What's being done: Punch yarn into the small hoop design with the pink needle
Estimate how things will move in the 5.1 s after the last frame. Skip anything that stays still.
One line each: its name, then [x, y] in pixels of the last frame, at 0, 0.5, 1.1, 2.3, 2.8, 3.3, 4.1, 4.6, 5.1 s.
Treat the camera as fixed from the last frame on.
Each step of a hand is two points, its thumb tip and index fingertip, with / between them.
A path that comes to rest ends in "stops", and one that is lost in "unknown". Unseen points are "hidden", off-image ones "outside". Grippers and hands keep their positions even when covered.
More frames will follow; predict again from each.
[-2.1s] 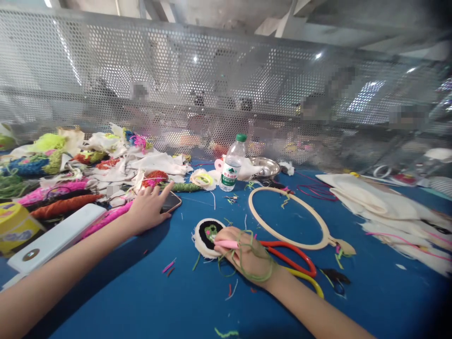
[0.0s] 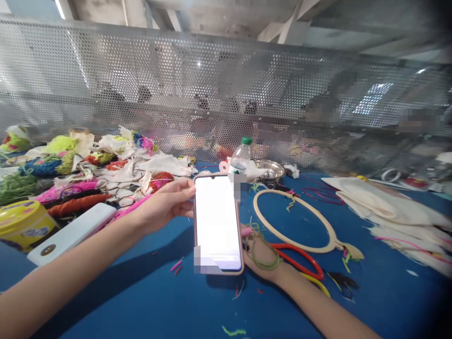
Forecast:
small embroidery hoop with black design: [217, 243] [219, 250] [216, 236] [216, 236] [216, 238] [219, 231] stops
pink punch needle: [246, 232] [240, 233] [237, 235] [236, 238] [235, 243] [236, 240] [243, 224] [242, 227] [243, 229]
smartphone in pink case: [218, 224] [208, 210] [164, 208] stops
left hand: [201, 191]/[203, 194] [195, 185]/[191, 189] [169, 186]/[169, 191] [182, 206]/[177, 183] [209, 228]/[204, 223] [215, 228]/[217, 219] [220, 245]/[219, 212] stops
right hand: [230, 243]/[231, 241] [229, 242]/[225, 242] [227, 240]/[225, 242] [227, 242]/[224, 244] [227, 244]/[221, 246] [228, 244]/[222, 242] [231, 232]/[229, 238] [231, 233]/[226, 233] [229, 232]/[229, 234]

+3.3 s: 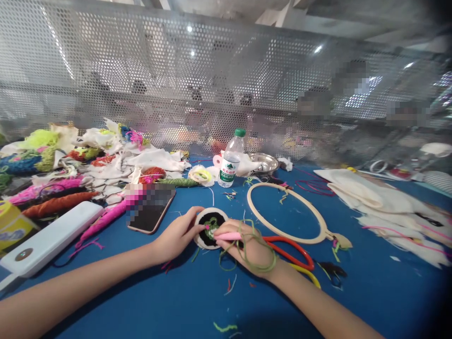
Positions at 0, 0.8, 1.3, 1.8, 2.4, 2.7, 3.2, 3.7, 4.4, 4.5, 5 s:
pink punch needle: [228, 236] [235, 219] [235, 223] [236, 224] [238, 220] [229, 230] [244, 219] [230, 241] [239, 242] [240, 242] [249, 246]
green yarn strand: [256, 250] [256, 238] [255, 240] [256, 242] [257, 241] [254, 252] [263, 239] [254, 263] [266, 260] stops
left hand: [206, 224]/[209, 216] [212, 242]/[211, 208] [212, 242]/[211, 208] [213, 241]/[212, 208] [211, 240]/[210, 207] [212, 242]/[211, 206] [211, 241]/[210, 207] [212, 243]/[209, 208] [209, 240]/[206, 216] stops
right hand: [220, 241]/[214, 239] [223, 228]/[221, 234] [223, 229]/[218, 230] [221, 228]/[222, 230] [222, 224]/[224, 227] [218, 232]/[216, 230] [226, 221]/[232, 228] [215, 237]/[220, 242] [223, 239]/[227, 240] [224, 239]/[229, 240] [227, 238]/[235, 242]

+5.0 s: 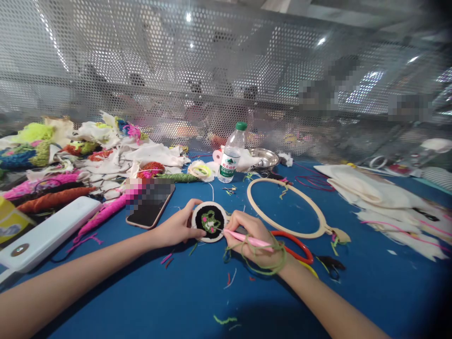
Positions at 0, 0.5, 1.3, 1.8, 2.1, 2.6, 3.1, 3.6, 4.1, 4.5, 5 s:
small embroidery hoop with black design: [210, 222] [209, 222] [209, 221] [214, 226] [211, 226] [206, 227] [201, 228] stops
pink punch needle: [249, 240] [249, 243] [230, 241] [232, 234] [232, 230] [230, 228] [260, 238] [210, 212] [199, 197] stops
green yarn strand: [267, 257] [268, 258] [253, 257] [257, 251] [271, 248] [358, 244] [360, 262] [345, 234] [337, 211] [372, 216] outside
left hand: [208, 234]/[206, 209] [207, 234]/[205, 209] [209, 238]/[205, 213] [217, 230]/[227, 214] [225, 232]/[229, 209] [223, 232]/[225, 230] [265, 252]/[250, 244] [232, 195]/[223, 207] [206, 177]/[202, 185] [200, 175]/[198, 184] [205, 177]/[202, 184]
right hand: [227, 233]/[235, 236] [228, 235]/[236, 238] [209, 240]/[215, 234] [210, 241]/[216, 229] [222, 247]/[218, 222] [324, 203]/[289, 207] [312, 216]/[303, 213] [320, 221]/[312, 212] [359, 213]/[369, 216] unknown

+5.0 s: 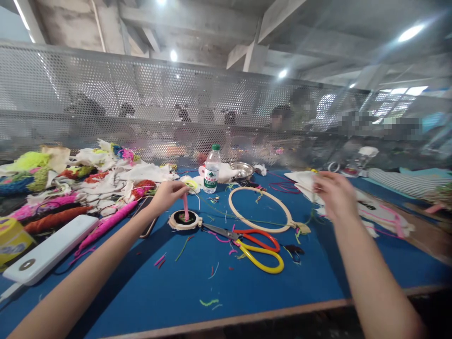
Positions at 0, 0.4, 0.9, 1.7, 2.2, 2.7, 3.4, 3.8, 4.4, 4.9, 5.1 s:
pink punch needle: [186, 205] [190, 208] [193, 211] [194, 215] [195, 217] [196, 220] [194, 220] [194, 217] [197, 219] [197, 223] [206, 222]
green yarn strand: [313, 200] [224, 176] [202, 160] [225, 164] [227, 175] [234, 150] [256, 191] [254, 212] [254, 212] [254, 212] [230, 206]
left hand: [190, 188]/[189, 195] [198, 193]/[199, 197] [203, 195]/[202, 187] [210, 201]/[201, 217] [211, 204]/[202, 218] [215, 209]/[212, 216] [212, 206]/[204, 218] [211, 202]/[206, 213] [211, 207]/[208, 196] [209, 204]/[207, 197] [186, 207]/[189, 208]
right hand: [312, 177]/[318, 174] [232, 154]/[233, 149] [208, 134]/[210, 128] [250, 144]/[254, 142] [258, 148]/[266, 140] [256, 139]/[267, 117] [276, 160]/[281, 155] [275, 187]/[281, 195] [234, 199]/[233, 196] [194, 231]/[195, 228] [196, 225]/[195, 229]

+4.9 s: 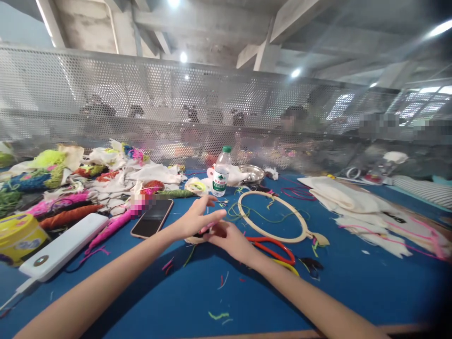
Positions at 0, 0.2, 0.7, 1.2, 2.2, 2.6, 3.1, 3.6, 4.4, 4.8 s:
small embroidery hoop with black design: [197, 236] [196, 230] [196, 222] [196, 223] [194, 220] [194, 219] [195, 220] [195, 222] stops
pink punch needle: [207, 228] [216, 228] [219, 236] [218, 224] [227, 239] [228, 239] [213, 245] [220, 232] [220, 242] [215, 253]
green yarn strand: [244, 213] [244, 212] [234, 211] [233, 208] [237, 215] [236, 214] [232, 217] [231, 213] [232, 215] [231, 219]
left hand: [220, 208]/[218, 201] [195, 211]/[198, 211] [198, 246]/[195, 217] [196, 240]/[196, 218] [195, 235]/[193, 217] [195, 234]/[193, 217] [196, 235]/[194, 217] [195, 236]/[194, 216] [196, 236]/[191, 215] [195, 237]/[196, 217]
right hand: [203, 236]/[204, 233] [206, 230]/[204, 234] [210, 239]/[203, 239] [210, 229]/[206, 235] [214, 243]/[210, 233] [213, 242]/[209, 232] [203, 242]/[201, 245] [209, 236]/[206, 238] [210, 242]/[206, 241] [206, 246]/[204, 246]

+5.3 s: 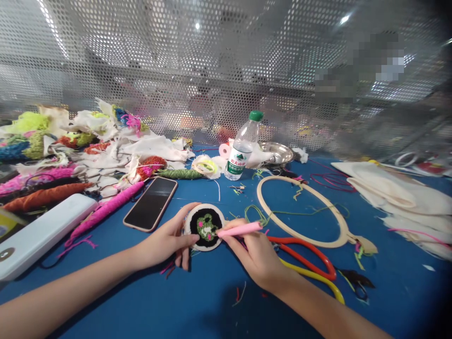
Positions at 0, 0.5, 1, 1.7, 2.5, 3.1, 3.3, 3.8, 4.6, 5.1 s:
small embroidery hoop with black design: [206, 227] [205, 227] [207, 232] [206, 229] [207, 229] [204, 235] [208, 233] [213, 232] stops
pink punch needle: [239, 230] [247, 224] [230, 261] [247, 229] [232, 254] [226, 266] [233, 261] [232, 251] [243, 233] [235, 251]
green yarn strand: [260, 213] [261, 211] [256, 220] [261, 212] [254, 221] [250, 224] [252, 225] [252, 222] [257, 220] [254, 223]
left hand: [202, 234]/[200, 207] [201, 235]/[200, 206] [202, 239]/[201, 205] [202, 237]/[200, 205] [202, 237]/[201, 205] [200, 238]/[206, 211] [197, 233]/[200, 209] [206, 245]/[208, 214] [207, 248]/[212, 210] [207, 248]/[212, 210]
right hand: [227, 235]/[219, 236] [231, 232]/[224, 233] [220, 248]/[215, 249] [230, 232]/[224, 234] [223, 244]/[220, 253] [218, 254]/[211, 253] [218, 257]/[209, 250] [217, 252]/[210, 245] [227, 238]/[220, 241] [218, 249]/[210, 245]

